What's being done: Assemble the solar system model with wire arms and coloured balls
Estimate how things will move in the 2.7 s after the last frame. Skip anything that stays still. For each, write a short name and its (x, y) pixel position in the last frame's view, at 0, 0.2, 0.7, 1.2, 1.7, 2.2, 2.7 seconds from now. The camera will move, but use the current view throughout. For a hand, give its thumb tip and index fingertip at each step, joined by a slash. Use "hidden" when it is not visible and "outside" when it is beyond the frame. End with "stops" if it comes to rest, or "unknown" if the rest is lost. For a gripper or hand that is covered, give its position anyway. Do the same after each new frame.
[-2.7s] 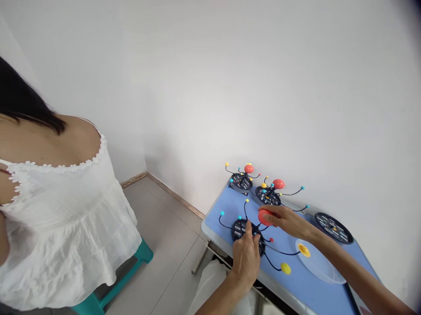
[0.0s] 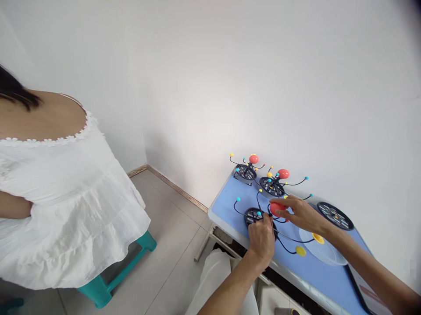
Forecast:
left hand: (268, 219)/(268, 219) (268, 217)/(269, 218) (267, 215)/(269, 215) (265, 214)/(267, 210) stops

